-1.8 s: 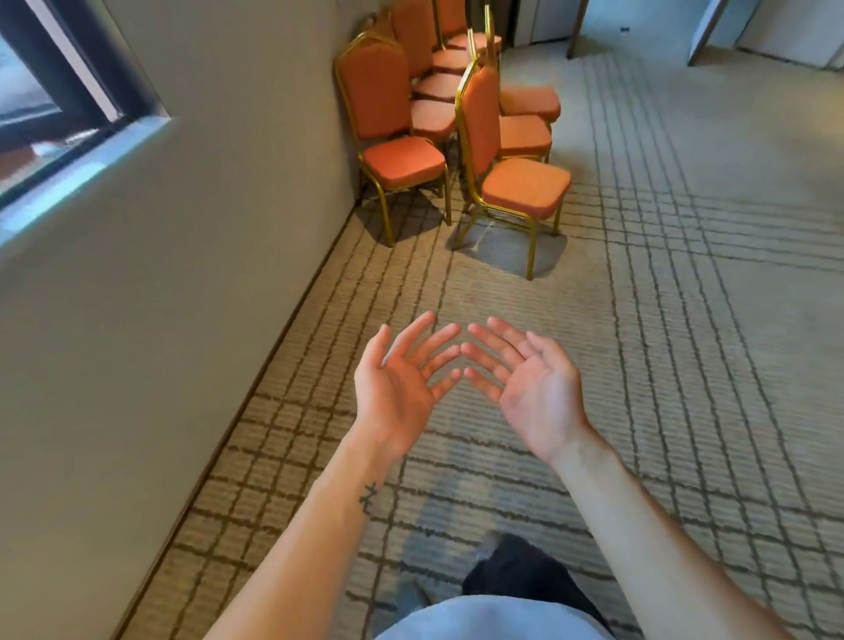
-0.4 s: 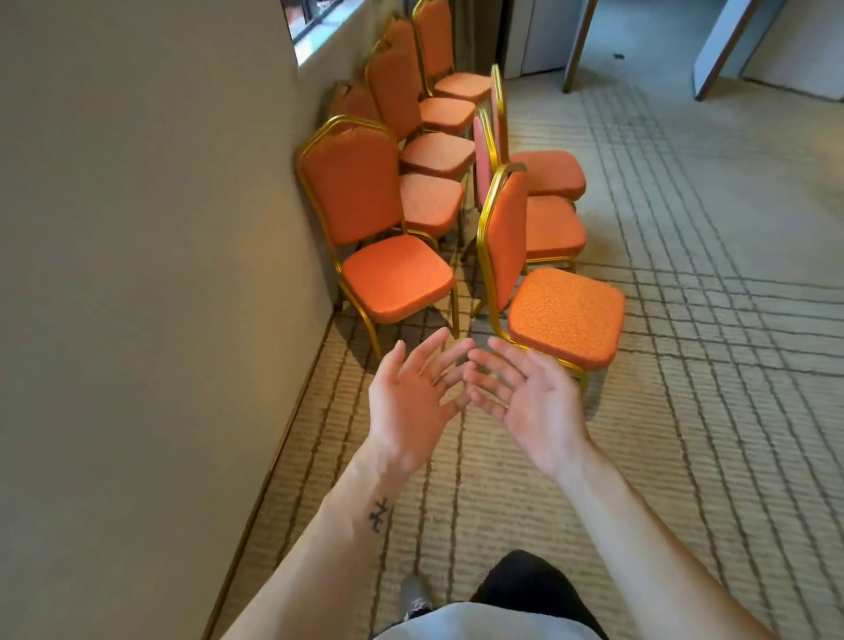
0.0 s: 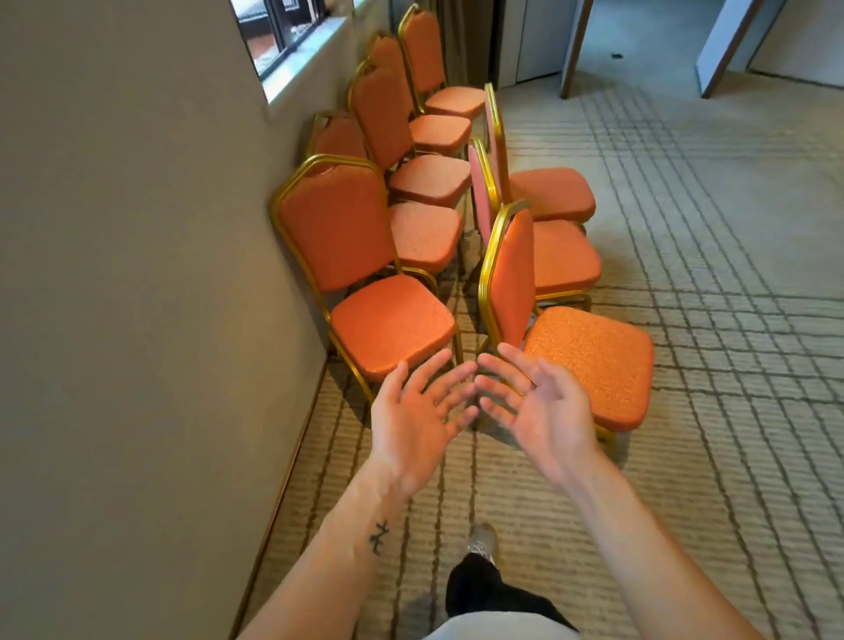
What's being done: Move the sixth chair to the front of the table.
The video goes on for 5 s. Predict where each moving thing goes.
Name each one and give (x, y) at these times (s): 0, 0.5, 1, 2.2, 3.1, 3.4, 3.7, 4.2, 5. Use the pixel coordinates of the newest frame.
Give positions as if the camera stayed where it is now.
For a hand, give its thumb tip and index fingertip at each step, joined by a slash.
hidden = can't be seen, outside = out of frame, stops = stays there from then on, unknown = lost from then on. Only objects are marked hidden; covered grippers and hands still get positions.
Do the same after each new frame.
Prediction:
orange padded chair with gold frame: (551, 335) (551, 335) (551, 335) (547, 335) (601, 350) (608, 350) (627, 351) (654, 373) (647, 378)
left hand: (405, 363)/(444, 362) (426, 236)/(453, 243) (466, 173)/(488, 184) (498, 205)/(506, 209) (624, 196)/(632, 198) (669, 199)/(684, 201) (710, 203)/(732, 205) (772, 201)/(794, 210) (764, 226)/(765, 214)
right hand: (534, 357)/(499, 351) (521, 233)/(495, 236) (525, 178)/(510, 181) (510, 210)/(503, 208) (629, 213)/(626, 211) (667, 213)/(673, 208) (705, 205)/(723, 207) (769, 223)/(791, 228) (770, 249)/(787, 261)

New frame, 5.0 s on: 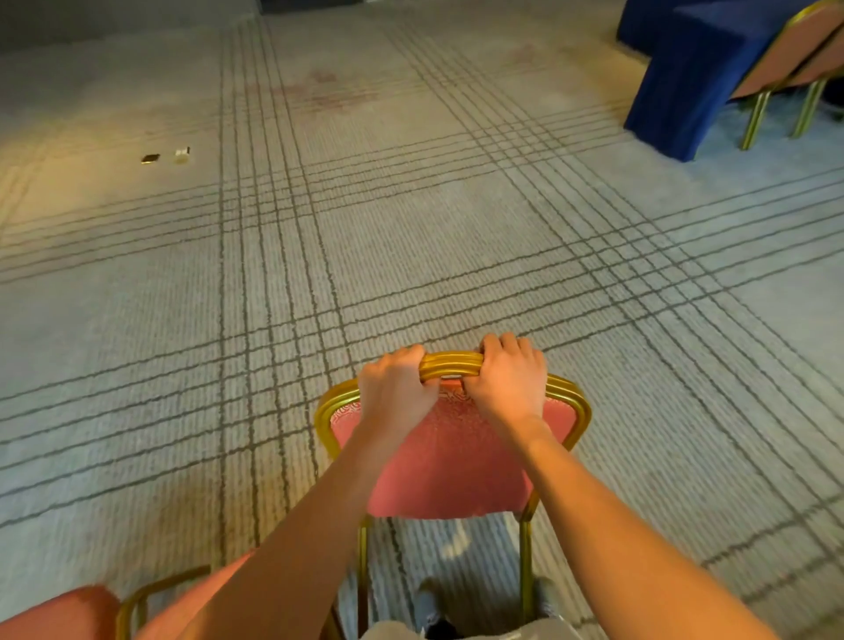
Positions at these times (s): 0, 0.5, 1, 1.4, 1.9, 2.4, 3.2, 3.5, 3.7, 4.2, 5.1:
orange padded chair with gold frame: (451, 455) (446, 446) (456, 409) (463, 361) (445, 354) (440, 363) (598, 328) (666, 312) (689, 295) (775, 223) outside
left hand: (431, 378)/(420, 377) (433, 368)/(422, 349) (438, 331)/(420, 342) (446, 284)/(430, 288) (436, 285)/(410, 287) (432, 303)/(409, 301) (624, 239)/(596, 238) (697, 231)/(677, 223) (721, 220)/(700, 215) (816, 157)/(807, 144) outside
right hand: (470, 373)/(485, 359) (475, 366)/(488, 351) (477, 333)/(492, 333) (476, 282)/(496, 284) (462, 286)/(478, 284) (462, 294)/(486, 300) (674, 256)/(697, 267) (750, 250)/(774, 260) (767, 237)/(797, 240) outside outside

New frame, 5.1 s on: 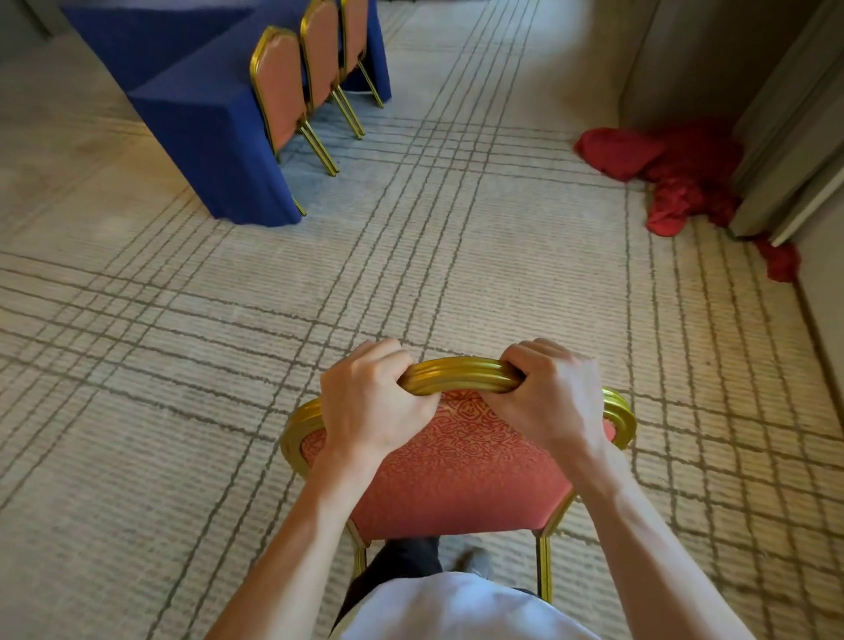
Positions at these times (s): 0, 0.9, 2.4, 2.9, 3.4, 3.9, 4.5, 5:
orange padded chair with gold frame: (458, 467) (457, 168) (508, 12) outside outside outside outside outside
left hand: (426, 374)/(403, 391) (447, 127)/(436, 130) outside outside outside outside outside outside
right hand: (489, 374)/(510, 380) (486, 132)/(499, 134) outside outside outside outside outside outside

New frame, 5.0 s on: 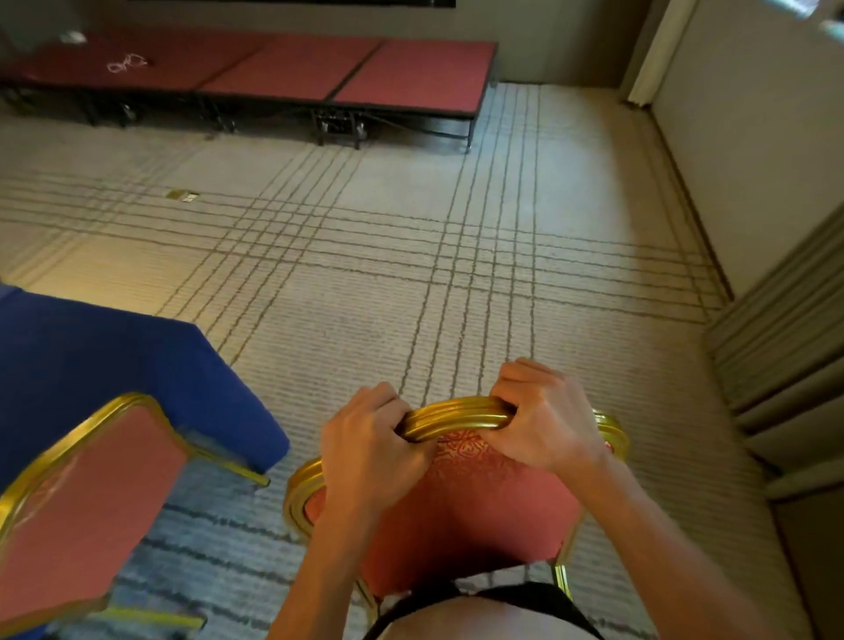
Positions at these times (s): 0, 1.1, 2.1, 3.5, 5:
orange padded chair with gold frame: (462, 501) (349, 202) (250, 118) (81, 76) outside
left hand: (424, 431)/(406, 436) (317, 179)/(313, 181) (223, 107)/(218, 106) (47, 70)/(43, 72) outside
right hand: (478, 408)/(503, 415) (350, 171)/(362, 167) (245, 105)/(253, 99) (65, 60)/(73, 59) outside

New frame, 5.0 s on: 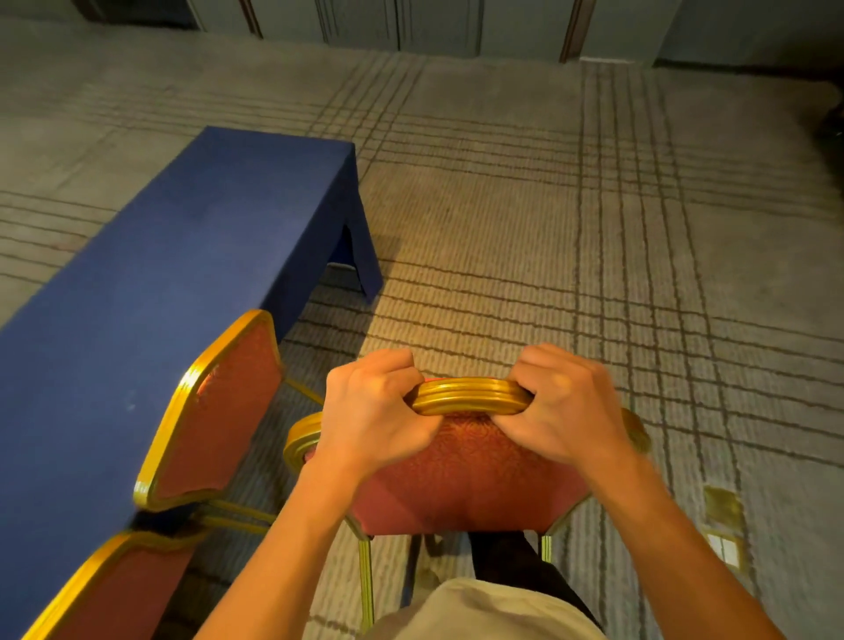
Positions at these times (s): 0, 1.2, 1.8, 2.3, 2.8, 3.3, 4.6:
orange padded chair with gold frame: (464, 472) (383, 183) (354, 137) (314, 145) (266, 142) (278, 161) (379, 213)
left hand: (424, 392)/(408, 408) (349, 170)/(342, 177) (318, 128)/(314, 136) (272, 145)/(272, 152) (227, 143)/(232, 151) (243, 159)/(247, 167) (406, 219)/(387, 220)
right hand: (496, 388)/(521, 398) (388, 154)/(397, 148) (342, 119)/(353, 114) (292, 127)/(301, 121) (244, 121)/(256, 118) (265, 149)/(271, 140) (410, 210)/(391, 205)

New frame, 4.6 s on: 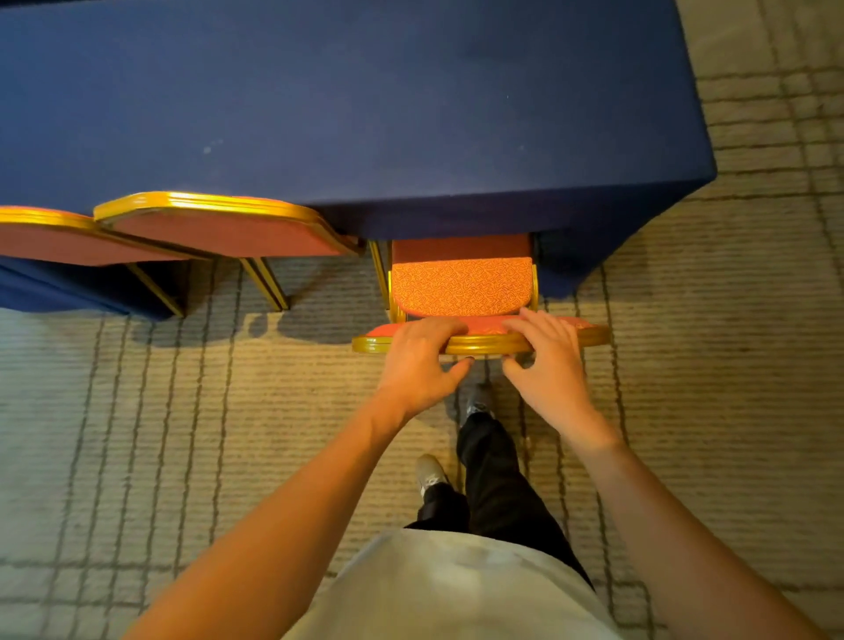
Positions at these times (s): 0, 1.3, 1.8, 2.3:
orange padded chair with gold frame: (471, 310) (458, 238) (466, 192) (472, 185)
left hand: (468, 360)/(464, 328) (428, 241)/(430, 244) (433, 188)/(433, 196) (427, 169)/(429, 185)
right hand: (503, 358)/(503, 322) (476, 233)/(478, 230) (476, 173)/(482, 172) (481, 159)/(492, 175)

